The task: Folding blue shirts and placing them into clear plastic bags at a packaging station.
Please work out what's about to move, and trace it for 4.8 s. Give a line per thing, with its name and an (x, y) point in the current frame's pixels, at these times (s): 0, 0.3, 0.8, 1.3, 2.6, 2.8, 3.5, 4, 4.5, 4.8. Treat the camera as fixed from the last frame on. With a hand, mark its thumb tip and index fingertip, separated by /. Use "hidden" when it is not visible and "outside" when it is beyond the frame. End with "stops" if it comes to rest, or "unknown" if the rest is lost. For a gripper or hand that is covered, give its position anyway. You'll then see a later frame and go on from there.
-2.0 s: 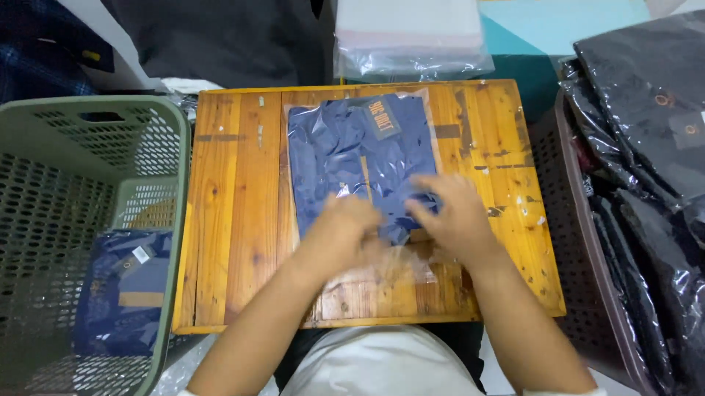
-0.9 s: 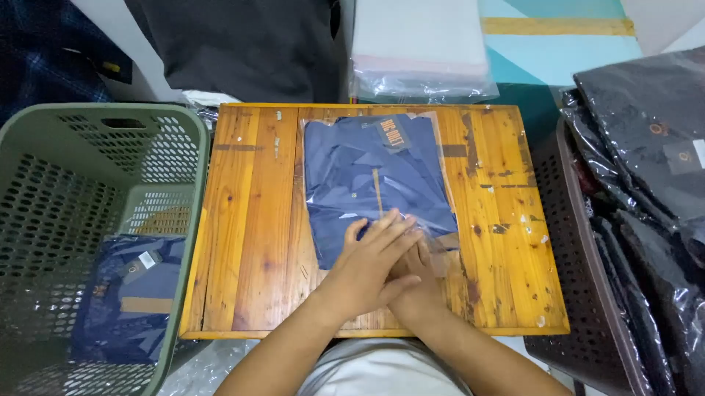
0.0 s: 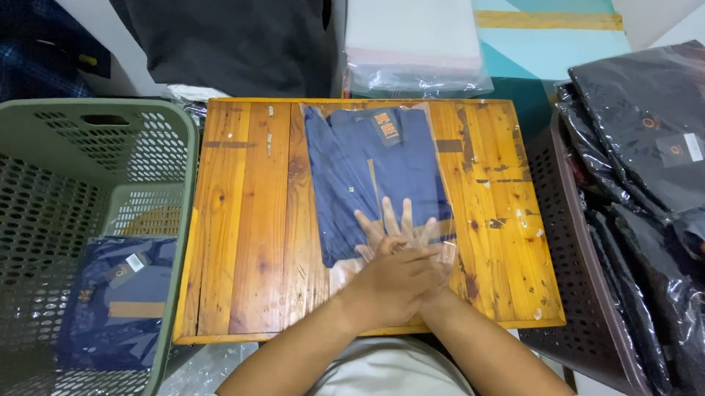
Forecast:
folded blue shirt in clear plastic bag: (378, 187) (379, 176) (376, 172) (377, 172) (382, 186) (377, 200) (379, 214) (373, 219) stops
left hand: (440, 280)/(445, 268) (433, 287)/(441, 280) (351, 224)/(351, 207) (322, 218)/(316, 190) (352, 227)/(339, 191) (298, 198)/(216, 166) (308, 216)/(307, 219) (310, 233)/(281, 211) (363, 186)/(353, 160) (355, 154)/(349, 149)
right hand: (357, 248)/(352, 218) (359, 230)/(354, 200) (371, 253)/(365, 214) (379, 269)/(369, 230) (420, 235)/(410, 215) (445, 227)/(440, 206) (460, 180)/(456, 199) (444, 192)/(449, 181) (465, 193)/(484, 178) (405, 279)/(415, 270)

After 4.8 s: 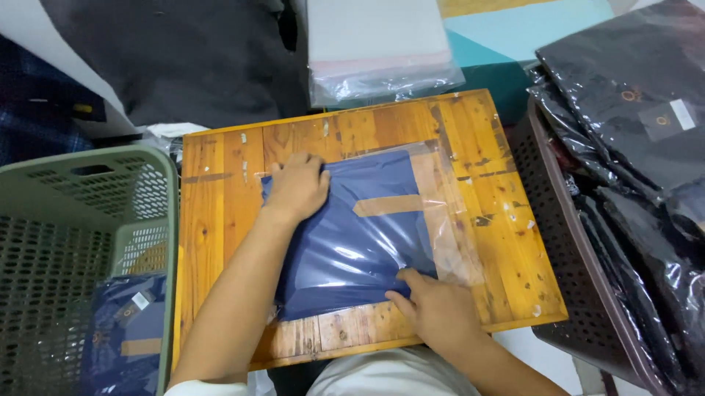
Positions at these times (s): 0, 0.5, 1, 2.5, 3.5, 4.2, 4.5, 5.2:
folded blue shirt in clear plastic bag: (352, 234) (363, 253) (364, 253) (367, 260) (353, 258) stops
left hand: (328, 170)/(324, 164) (301, 250)/(285, 265) (316, 179)/(310, 171) (279, 187)/(277, 186) (277, 175)/(283, 166) (278, 182)/(286, 170) stops
right hand: (391, 290)/(402, 280) (432, 203)/(437, 183) (417, 169)/(423, 179) (392, 163)/(397, 152) (285, 172)/(287, 170) (290, 162)/(292, 163) (283, 171)/(283, 169) (292, 165)/(294, 166)

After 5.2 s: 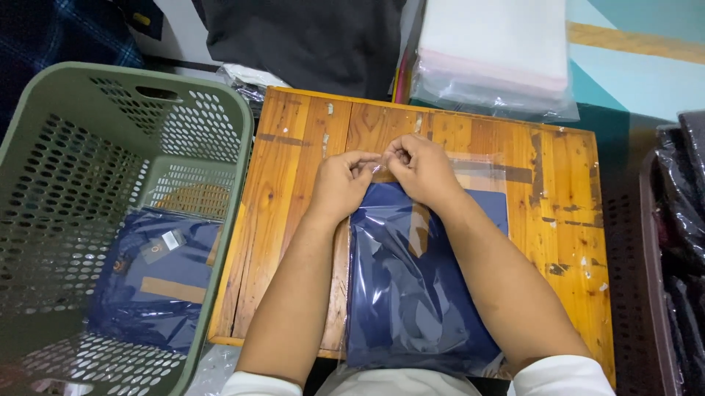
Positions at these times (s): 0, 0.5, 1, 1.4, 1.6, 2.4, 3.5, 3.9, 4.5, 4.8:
folded blue shirt in clear plastic bag: (426, 273) (427, 271) (430, 271) (425, 269) (423, 269) (423, 264) (427, 259) (428, 251) (434, 256) (435, 255)
thin clear adhesive backing strip: (380, 167) (423, 139) (585, 171) (572, 200) (566, 215) (585, 197) (592, 205) stops
left hand: (370, 170)/(381, 158) (354, 161)/(354, 135) (347, 161)/(345, 131) (345, 158)/(342, 132) (337, 159)/(328, 133) (359, 171)/(349, 158) (369, 163)/(361, 159) (363, 153)/(357, 143) (375, 167)/(359, 143) (377, 163)/(371, 147)
right hand: (389, 156)/(389, 158) (482, 123)/(477, 121) (685, 198)/(682, 201) (701, 231)/(701, 228) (573, 204)/(577, 203) (605, 201)/(615, 196) (506, 183)/(505, 181) (512, 171)/(511, 170) (510, 184)/(516, 182) (512, 184)/(518, 175)

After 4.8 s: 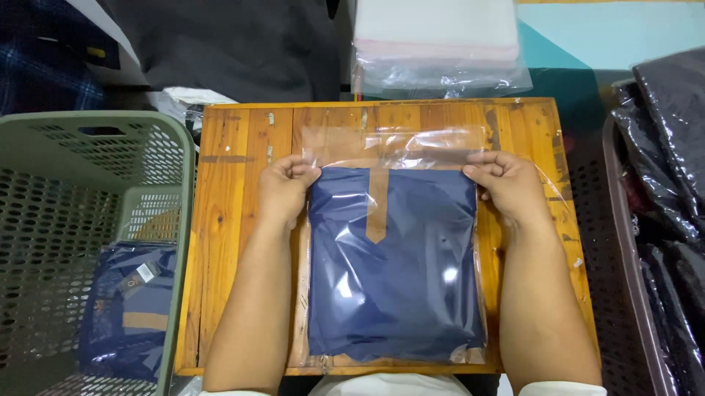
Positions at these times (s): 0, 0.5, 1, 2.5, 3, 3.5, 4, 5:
folded blue shirt in clear plastic bag: (393, 256) (394, 256) (394, 260) (397, 272) stops
left hand: (320, 171)/(312, 155) (316, 168)/(304, 154) (377, 186)/(376, 169) (415, 196)/(399, 180) (384, 181)/(387, 168) (381, 185)/(390, 159) (381, 182)/(384, 158) (390, 229)/(370, 189)
right hand: (465, 171)/(471, 160) (462, 167)/(481, 150) (407, 196)/(406, 178) (422, 157)/(398, 161) (416, 148)/(412, 139) (451, 200)/(453, 182) (386, 247)/(397, 195) (407, 233)/(408, 191)

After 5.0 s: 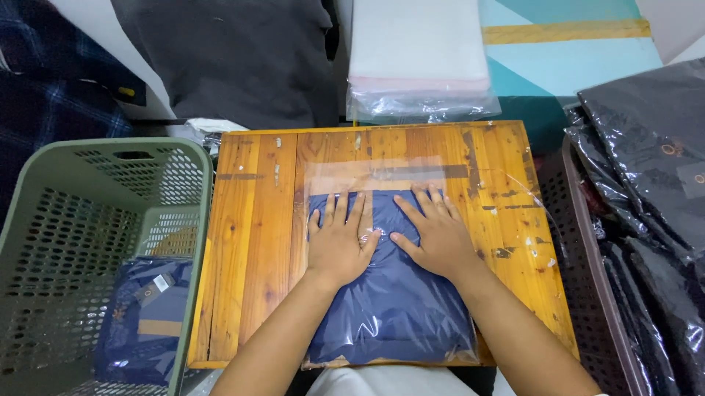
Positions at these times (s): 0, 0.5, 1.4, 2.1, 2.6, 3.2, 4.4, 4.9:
left hand: (378, 229)/(361, 196) (382, 216)/(364, 192) (377, 220)/(360, 190) (312, 194)/(309, 189) (307, 189)/(306, 185) (309, 185)/(314, 179) (307, 192)/(311, 183) (308, 198)/(310, 187)
right hand: (393, 234)/(395, 198) (390, 217)/(394, 191) (392, 215)/(397, 192) (433, 187)/(432, 180) (447, 184)/(446, 180) (441, 185)/(443, 174) (450, 192)/(445, 179) (447, 194)/(443, 187)

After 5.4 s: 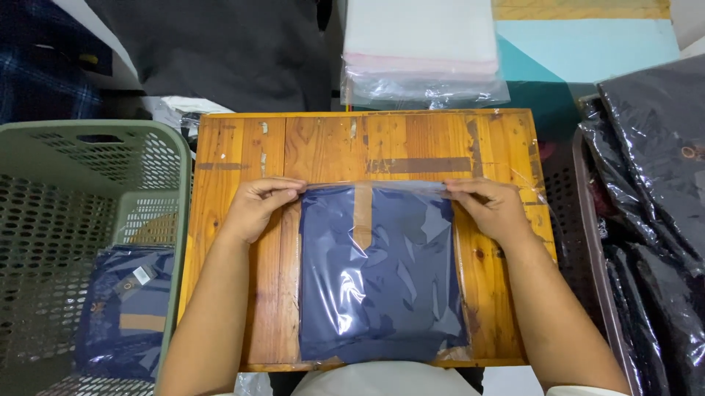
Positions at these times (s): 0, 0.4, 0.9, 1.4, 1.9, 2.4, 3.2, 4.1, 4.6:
left hand: (296, 193)/(299, 182) (295, 202)/(299, 193) (296, 209)/(298, 197) (299, 212)/(300, 203) (300, 216)/(302, 208) (302, 217)/(304, 211) (288, 219)/(294, 217) (345, 218)/(348, 214) (345, 224)/(344, 222)
right hand: (452, 191)/(447, 186) (452, 197)/(445, 192) (452, 203)/(444, 195) (452, 203)/(444, 196) (454, 205)/(444, 197) (454, 207)/(444, 201) (468, 219)/(448, 200) (376, 216)/(376, 208) (380, 221)/(381, 215)

